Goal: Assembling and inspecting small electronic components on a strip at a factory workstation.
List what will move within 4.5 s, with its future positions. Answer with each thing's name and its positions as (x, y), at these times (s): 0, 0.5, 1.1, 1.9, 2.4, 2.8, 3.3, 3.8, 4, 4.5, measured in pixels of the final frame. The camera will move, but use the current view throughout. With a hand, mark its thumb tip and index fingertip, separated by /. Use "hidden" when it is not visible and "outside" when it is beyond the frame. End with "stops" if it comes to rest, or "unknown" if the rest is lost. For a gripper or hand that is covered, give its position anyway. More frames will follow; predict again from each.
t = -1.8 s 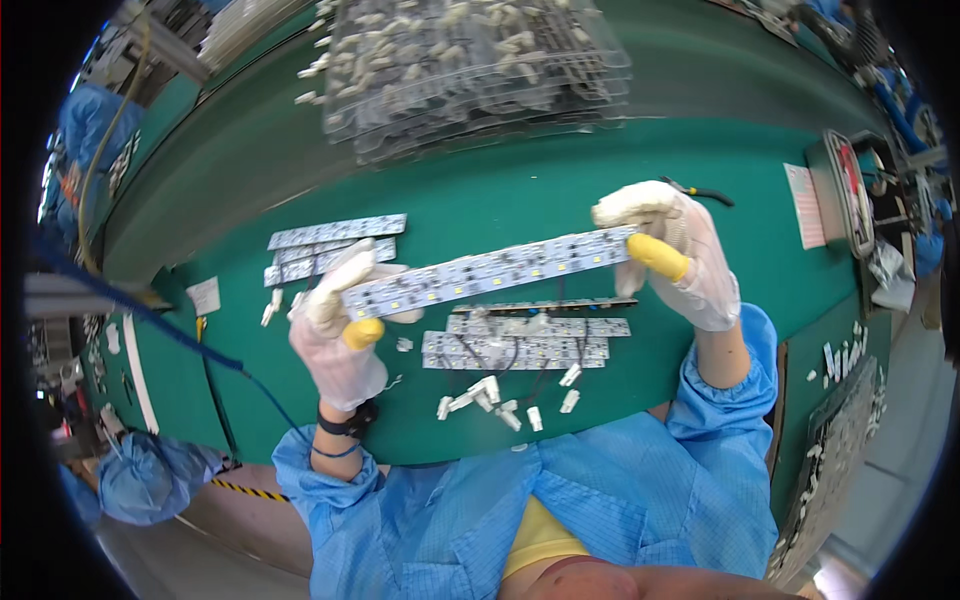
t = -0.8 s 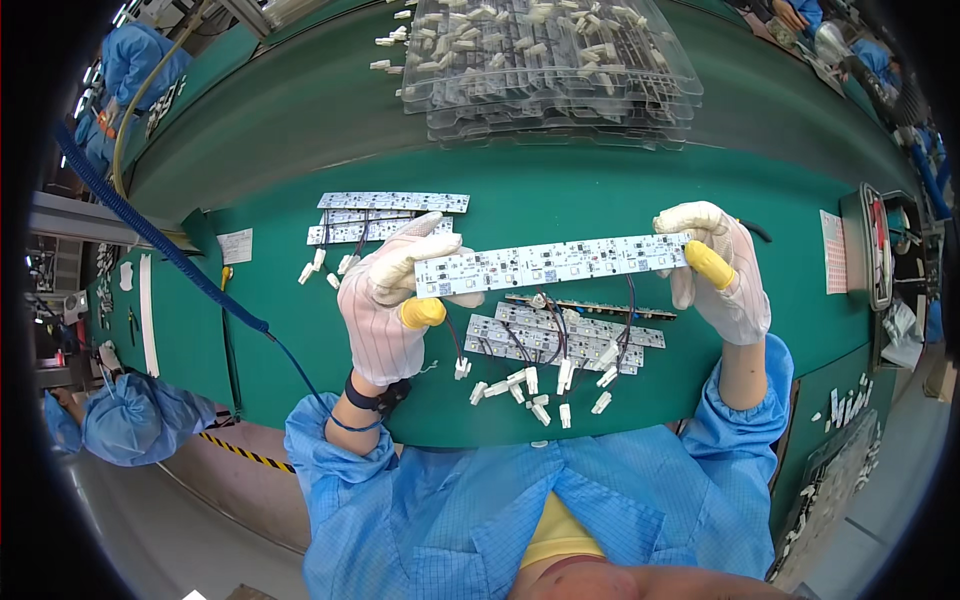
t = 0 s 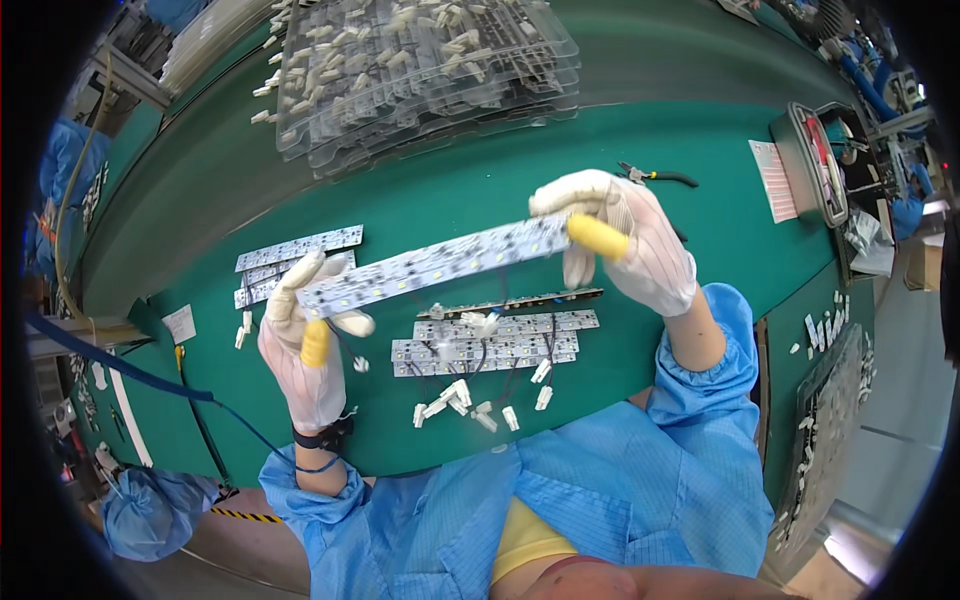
white LED circuit strip with wires: (435, 265) (453, 265) (442, 262) (291, 232) stops
white LED circuit strip with wires: (510, 303) (510, 303) (510, 303) (477, 224) (445, 283) (468, 276) (464, 277) (451, 280) (456, 286) (483, 311)
cutting pliers with black and yellow handles: (650, 178) (650, 178) (650, 178) (650, 178) (650, 178) (650, 178) (650, 178) (650, 178) (650, 178) (443, 288)
left hand: (323, 311)/(317, 257) (332, 290)/(340, 268) (312, 295)/(333, 266) (275, 276)/(327, 236) (389, 314)/(386, 273) (397, 350)/(374, 294) (379, 339)/(366, 293) (340, 327)/(346, 285) (344, 333)/(347, 285) (409, 336)/(392, 304)
right hand: (568, 221)/(542, 207) (594, 215)/(558, 228) (595, 209)/(557, 230) (566, 236)/(560, 224) (557, 235)/(541, 223) (595, 194)/(565, 188) (601, 212)/(572, 205) (632, 226)/(657, 143) (672, 221)/(681, 163) (489, 311)/(475, 220)

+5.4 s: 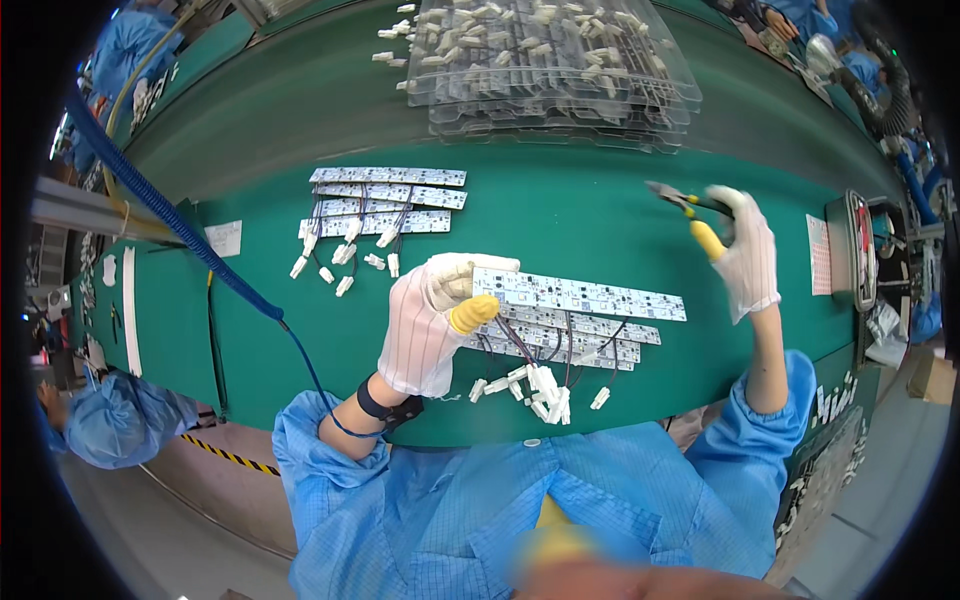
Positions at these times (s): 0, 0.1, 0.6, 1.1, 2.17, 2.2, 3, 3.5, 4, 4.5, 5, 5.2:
white LED circuit strip with wires: (579, 295) (581, 287) (567, 249) (580, 250) (576, 258) (577, 259) (579, 250) (573, 250) (563, 239) (568, 245) (571, 238) (576, 244)
cutting pliers with black and yellow handles: (690, 204) (719, 220) (727, 227) (737, 235) stops
left hand: (503, 302)/(491, 271) (495, 292)/(490, 260) (477, 297)/(471, 229) (493, 300)/(475, 238) (457, 276)/(444, 227) (455, 274)/(443, 226) (434, 232)/(428, 210) (469, 292)/(456, 231) (454, 264)/(442, 207) (450, 229)/(440, 195) (449, 251)/(455, 233) (441, 248)/(448, 237)
right hand: (698, 227)/(714, 194) (728, 244)/(745, 210) (693, 215)/(667, 195) (697, 241)/(650, 210) (711, 252)/(680, 219) (705, 254)/(676, 224) (698, 268)/(670, 232) (704, 235)/(672, 202) (704, 249)/(671, 207) (697, 276)/(662, 224) (695, 223)/(664, 215) (700, 233)/(672, 239)

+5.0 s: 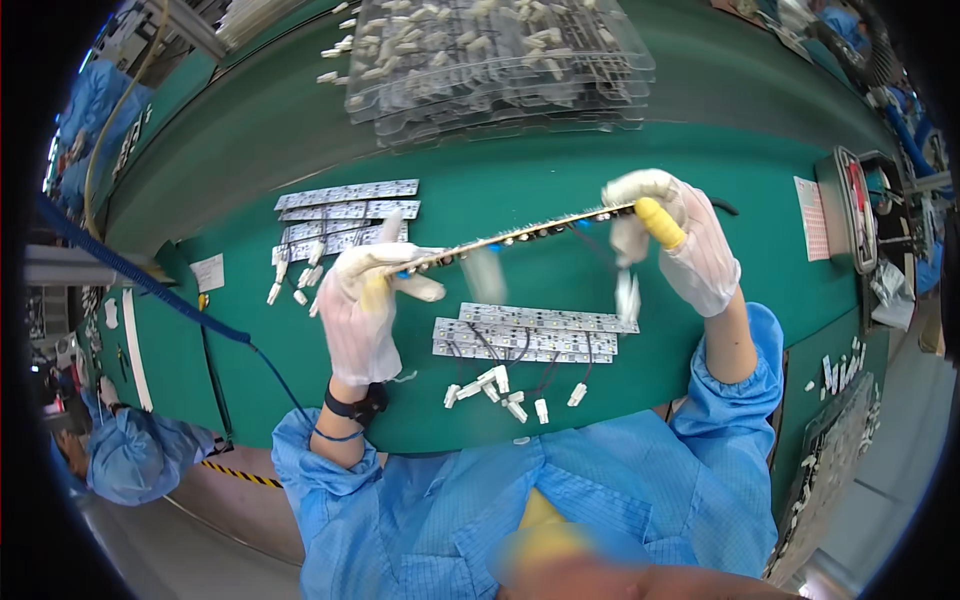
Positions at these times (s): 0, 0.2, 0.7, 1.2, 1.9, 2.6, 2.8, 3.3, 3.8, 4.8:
white LED circuit strip with wires: (510, 238) (519, 243) (509, 230) (353, 173) hidden hidden hidden hidden hidden hidden
bunch of white LED circuit strips: (342, 223) (342, 223) (342, 223) (342, 223) (263, 138) (234, 134) stops
white LED circuit strip with wires: (549, 318) (549, 318) (549, 318) (549, 318) (549, 318) (571, 238) (567, 218) (543, 232) (506, 261) (541, 255)
left hand: (387, 270)/(399, 248) (389, 265)/(397, 252) (371, 237)/(395, 217) (285, 184)/(291, 164) (255, 154)/(253, 136) (361, 216)/(371, 171) (452, 297)/(472, 253) (458, 298)/(474, 267) (366, 256)/(432, 224) (448, 320)/(429, 262)
right hand: (644, 203)/(616, 198) (652, 214)/(628, 223) (643, 220)/(616, 215) (637, 249)/(603, 202) (614, 249)/(583, 219) (516, 309)/(490, 302) (527, 278)/(501, 266) (602, 230)/(593, 221) (589, 251)/(581, 235) (667, 210)/(642, 190)

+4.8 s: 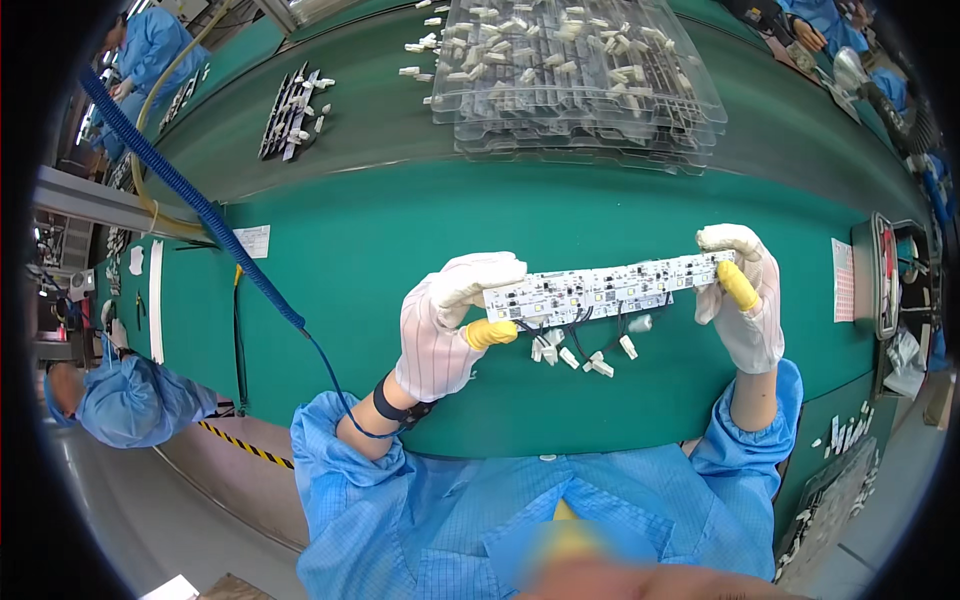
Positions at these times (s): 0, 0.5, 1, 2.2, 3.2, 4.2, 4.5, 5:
left hand: (515, 330)/(503, 271) (514, 335)/(504, 278) (511, 336)/(502, 272) (469, 286)/(465, 243) (457, 270)/(471, 247) (455, 268)/(444, 222) (456, 278)/(449, 231) (486, 314)/(473, 247)
right hand: (728, 258)/(706, 235) (735, 265)/(705, 244) (730, 271)/(710, 249) (727, 288)/(697, 263) (720, 289)/(689, 267) (729, 303)/(695, 260) (728, 290)/(695, 254) (713, 263)/(692, 243)

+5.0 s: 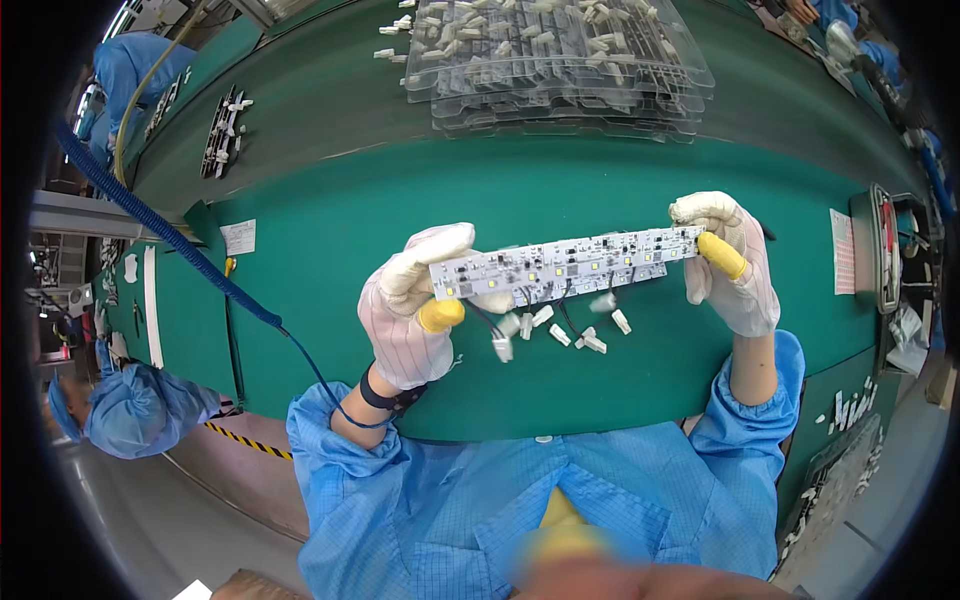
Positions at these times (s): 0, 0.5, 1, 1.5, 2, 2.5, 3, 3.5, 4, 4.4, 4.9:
white LED circuit strip with wires: (569, 259) (565, 246) (565, 248) (550, 242) (579, 244) (573, 240) (554, 234) (369, 223) stops
white LED circuit strip with wires: (578, 256) (578, 256) (578, 256) (578, 256) (578, 256) (578, 256) (578, 256) (574, 303) (589, 257) (586, 259) (579, 265)
left hand: (458, 297)/(445, 228) (441, 262)/(448, 218) (437, 253)/(432, 209) (433, 228)/(430, 191) (451, 250)/(461, 239) (429, 228)/(442, 206) (411, 226)/(451, 205) (363, 198)/(323, 153) (505, 304)/(490, 245) (504, 319)/(489, 248) (482, 302)/(474, 249)
right hand: (702, 233)/(679, 213) (716, 233)/(679, 214) (723, 271)/(680, 221) (706, 263)/(660, 228) (714, 218)/(679, 227) (727, 241)/(671, 242) (677, 266)/(653, 204) (675, 259)/(668, 231) (709, 229)/(689, 204) (713, 227)/(693, 204) (725, 240)/(690, 214)

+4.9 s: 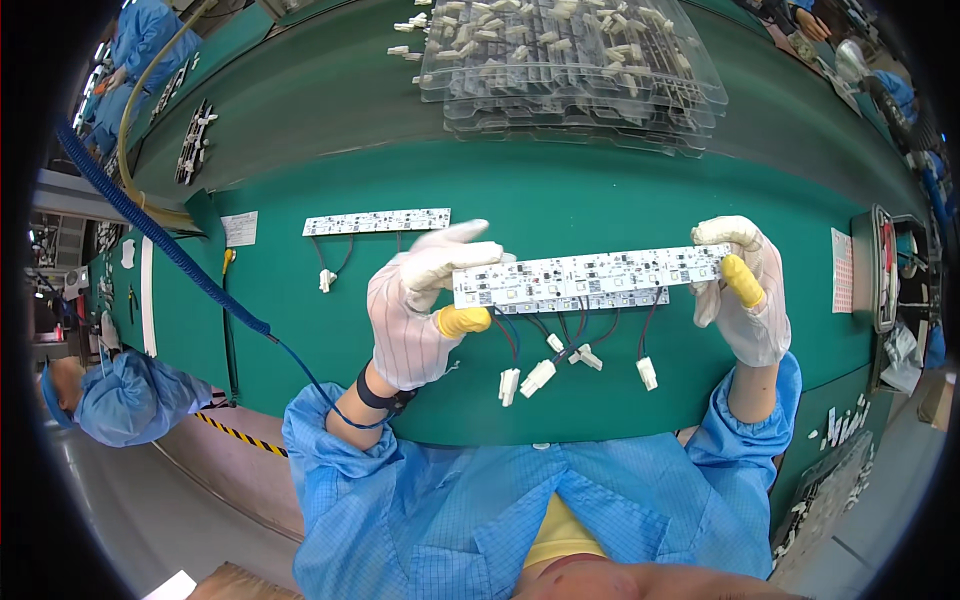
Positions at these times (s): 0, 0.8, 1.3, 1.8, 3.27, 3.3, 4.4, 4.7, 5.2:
white LED circuit strip with wires: (593, 274) (589, 295) (597, 301) (590, 293) (583, 251) (585, 252) (590, 270) (583, 268) (578, 272)
cutting pliers with black and yellow handles: hidden (675, 267) (594, 281) (624, 282) hidden hidden hidden (758, 232) (758, 232)
left hand: (495, 307)/(487, 253) (531, 313)/(521, 269) (532, 324)/(522, 270) (532, 312)/(514, 262) (487, 294)/(477, 234) (498, 299)/(484, 239) (476, 311)/(469, 237) (456, 277)/(445, 226) (448, 276)/(429, 219)
right hand: (736, 257)/(701, 228) (670, 295)/(683, 244) (605, 309)/(618, 245) (630, 314)/(645, 249) (725, 227)/(691, 200) (723, 231)/(695, 202) (725, 259)/(711, 223) (727, 271)/(701, 234) (722, 289)/(705, 239)

